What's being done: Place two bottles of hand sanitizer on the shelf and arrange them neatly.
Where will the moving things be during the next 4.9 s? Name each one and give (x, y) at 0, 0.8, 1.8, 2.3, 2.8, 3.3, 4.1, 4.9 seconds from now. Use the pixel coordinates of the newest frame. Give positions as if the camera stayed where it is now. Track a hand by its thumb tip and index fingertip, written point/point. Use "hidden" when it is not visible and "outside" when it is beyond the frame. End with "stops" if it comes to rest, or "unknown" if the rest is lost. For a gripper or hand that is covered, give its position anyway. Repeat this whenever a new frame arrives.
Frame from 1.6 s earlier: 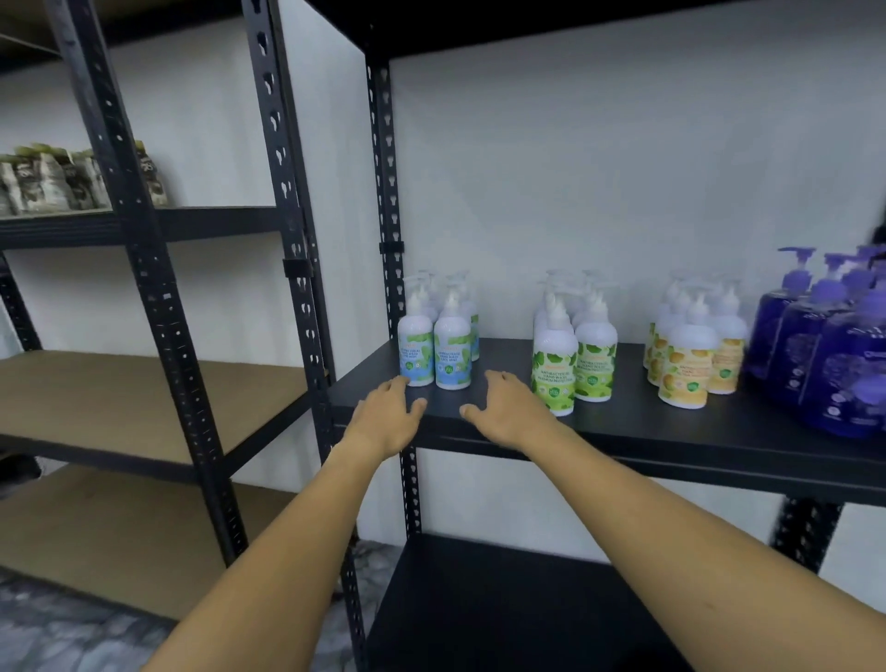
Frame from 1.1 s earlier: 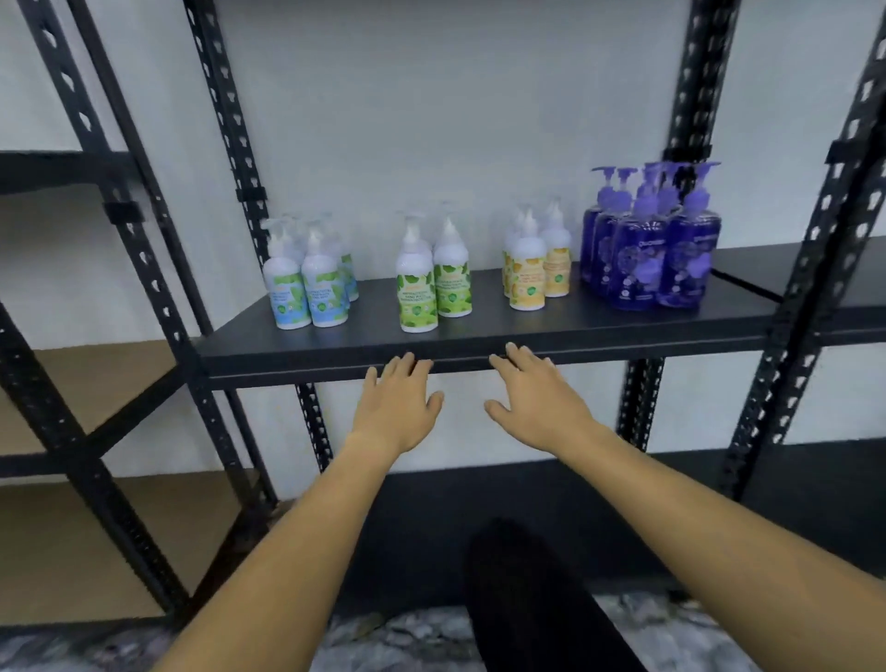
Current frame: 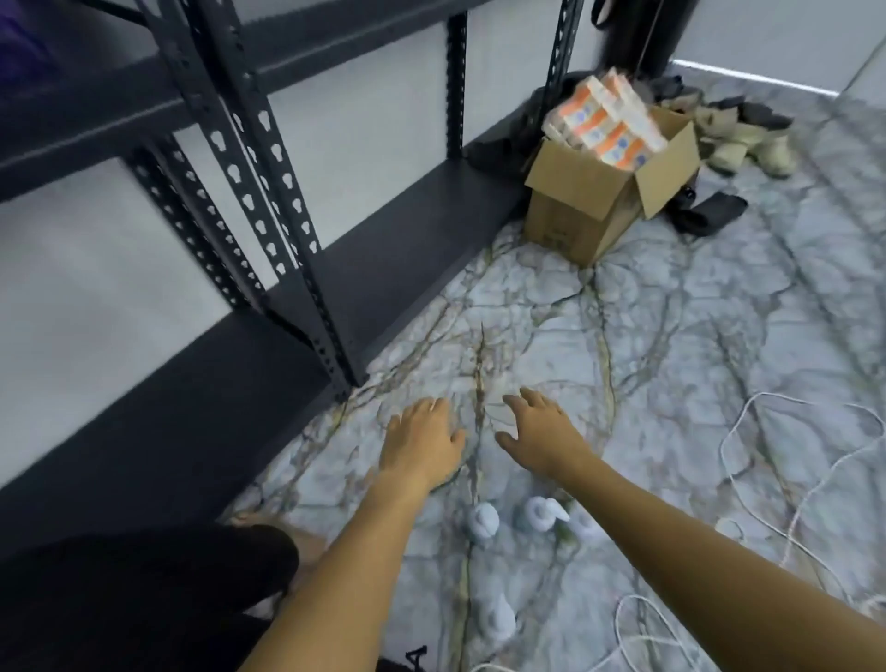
white pump bottle with blue label: (483, 521) (505, 500) (488, 488) (378, 391) outside hidden hidden hidden
white pump bottle with blue label: (540, 514) (545, 503) (538, 483) (467, 368) (112, 185) hidden hidden hidden
left hand: (459, 423)/(445, 404) (493, 521)/(504, 510) (478, 493)/(487, 476) (378, 352)/(387, 330) outside unknown
right hand: (497, 429)/(507, 393) (549, 519)/(547, 497) (524, 492)/(527, 468) (446, 342)/(433, 329) (35, 80)/(17, 44) unknown

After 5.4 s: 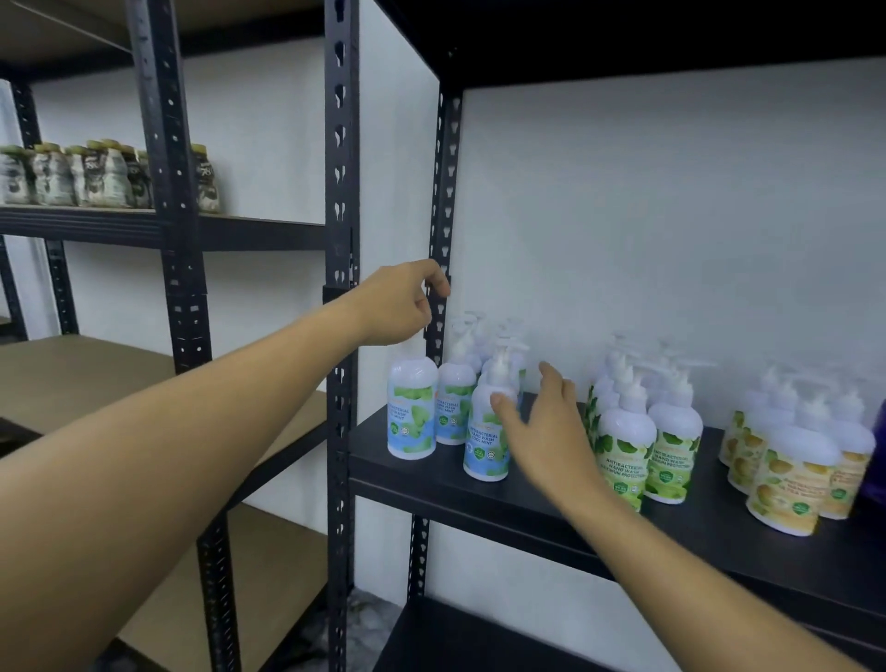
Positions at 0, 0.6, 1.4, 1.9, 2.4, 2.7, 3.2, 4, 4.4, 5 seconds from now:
white pump bottle with blue label: (411, 406) (438, 406) (444, 416) (443, 415) (441, 415) (440, 416) (441, 415) (443, 414) (445, 417) (472, 438)
white pump bottle with blue label: (489, 428) (492, 426) (492, 426) (489, 426) (487, 425) (484, 424) (484, 425) (487, 424) (490, 429) (517, 447)
left hand: (419, 305)/(445, 294) (444, 316)/(465, 302) (446, 327)/(444, 308) (451, 444)/(427, 398) (452, 446)/(424, 402) (451, 446)/(424, 404) (451, 448)/(424, 403) (451, 449)/(424, 403) (443, 440)/(414, 403) (710, 649)/(695, 586)
right hand: (498, 394)/(540, 358) (480, 442)/(517, 427) (481, 448)/(511, 433) (476, 446)/(508, 413) (477, 454)/(508, 415) (474, 453)/(504, 414) (474, 453)/(504, 412) (475, 456)/(505, 413) (492, 470)/(517, 428) outside

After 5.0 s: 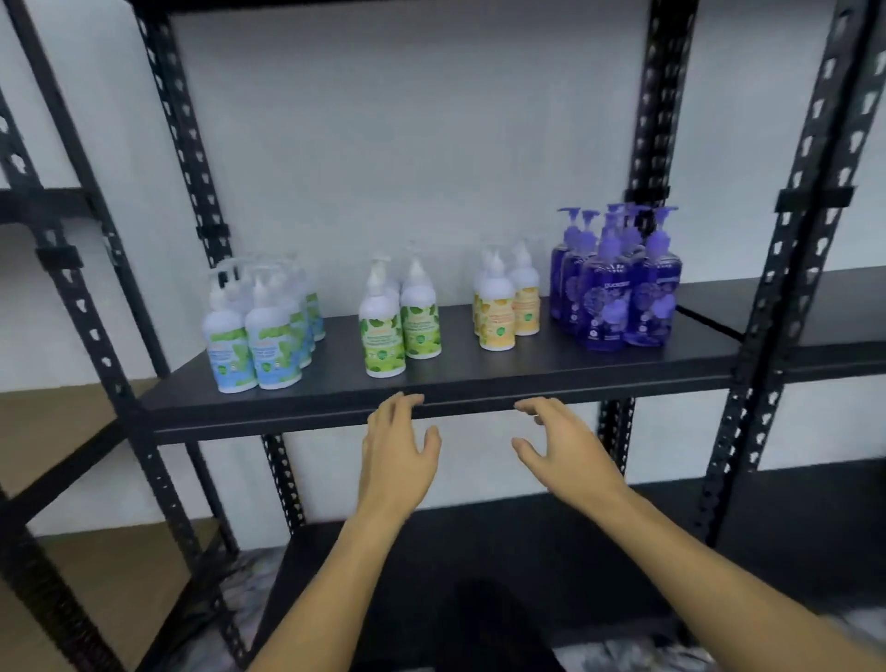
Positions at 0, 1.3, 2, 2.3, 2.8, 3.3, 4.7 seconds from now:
white pump bottle with orange label: hidden outside outside outside outside (699, 573) (341, 409)
white pump bottle with green label: hidden outside outside outside outside (813, 569) (418, 327)
left hand: (431, 426)/(423, 395) outside outside outside outside (705, 515)/(699, 489) (350, 323)/(339, 294)
right hand: (515, 437)/(517, 403) outside outside outside outside (804, 506)/(778, 468) (407, 257)/(390, 242)

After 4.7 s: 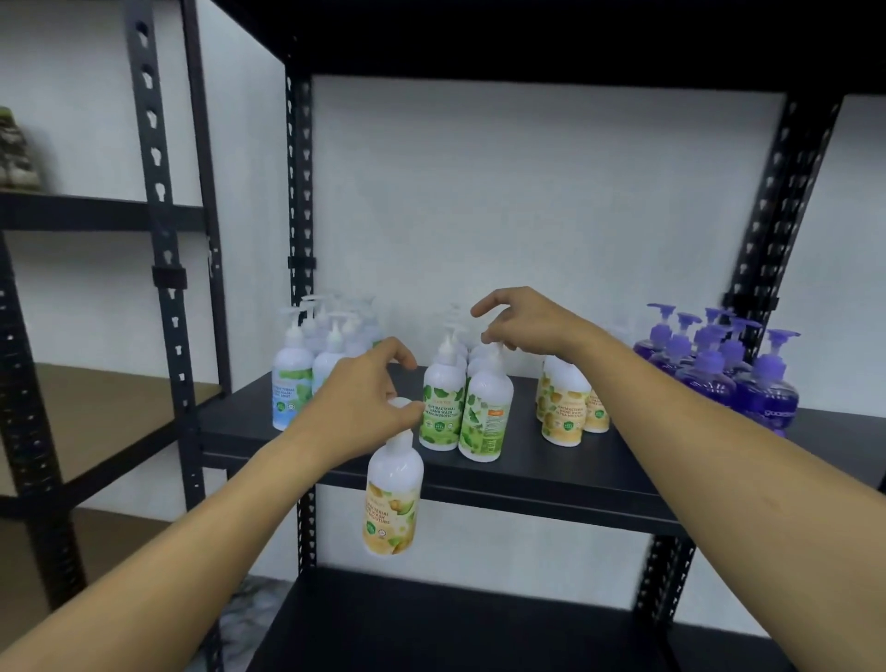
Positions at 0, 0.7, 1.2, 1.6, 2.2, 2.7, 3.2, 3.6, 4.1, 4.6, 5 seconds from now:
white pump bottle with orange label: (393, 493) (415, 478) (534, 412) (619, 405) (622, 410) (620, 410) (625, 410) (618, 407) (613, 409) stops
left hand: (422, 401)/(417, 367) (445, 389)/(443, 353) (569, 305)/(561, 272) (649, 316)/(639, 289) (650, 334)/(641, 332) (647, 327)/(637, 321) (513, 362)/(521, 355) (493, 378)/(474, 346) (511, 380)/(492, 352) (511, 387)/(496, 374) (500, 383)/(491, 371)
right hand: (489, 336)/(475, 316) (505, 330)/(485, 311) (629, 433)/(617, 419) (676, 506)/(667, 478) (668, 509)/(666, 474) (663, 499)/(665, 470) (629, 445)/(640, 423) (608, 401)/(648, 368) (605, 411)/(635, 374) (611, 420)/(631, 383) (608, 423)/(632, 382)

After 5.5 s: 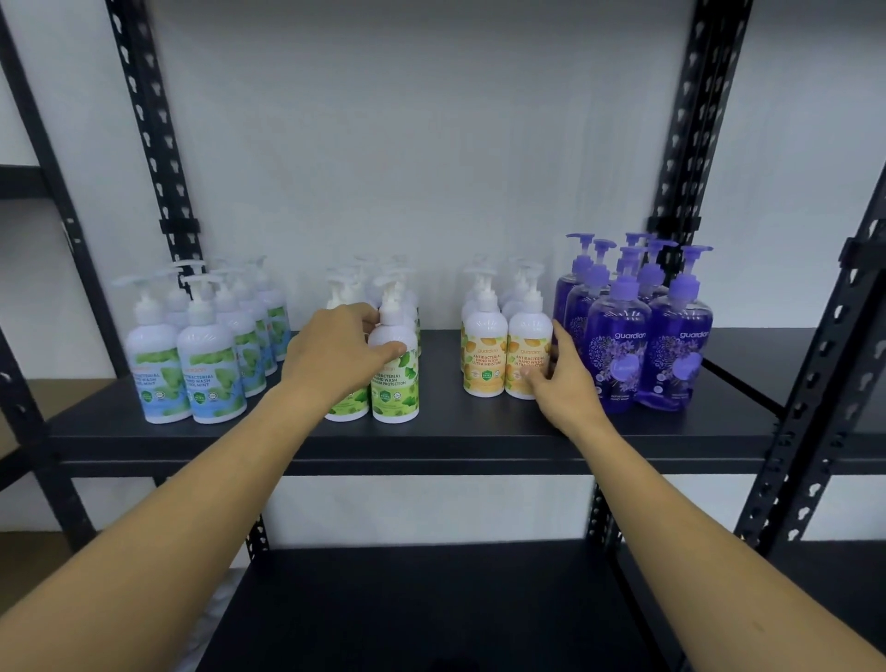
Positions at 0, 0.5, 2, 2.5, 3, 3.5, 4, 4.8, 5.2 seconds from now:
white pump bottle with orange label: (527, 352) (528, 351) (515, 315) stops
left hand: (405, 343)/(386, 327) (404, 345)/(384, 326) (653, 663)/(635, 613) outside outside outside outside outside outside
right hand: (526, 368)/(549, 321) (524, 367)/(545, 323) outside/(740, 624) outside outside outside outside outside outside

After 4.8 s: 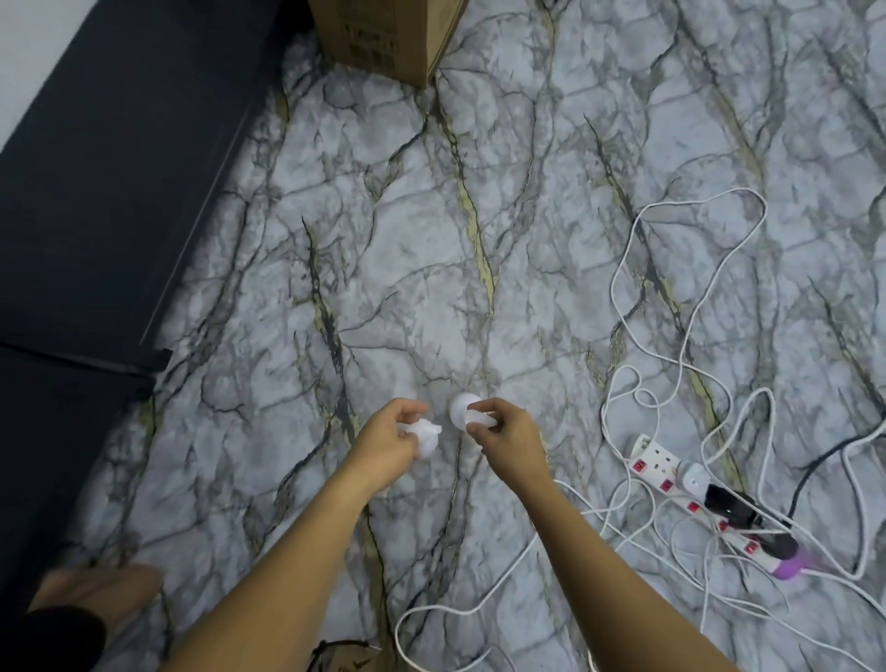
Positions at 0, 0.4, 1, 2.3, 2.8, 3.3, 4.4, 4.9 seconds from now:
white pump bottle with orange label: (422, 436) (352, 457) outside hidden hidden hidden hidden hidden
white pump bottle with orange label: (468, 412) (452, 416) outside hidden hidden hidden hidden hidden
left hand: (409, 438)/(428, 411) (342, 467)/(371, 436) outside unknown
right hand: (473, 425)/(471, 415) (440, 423)/(440, 398) outside unknown

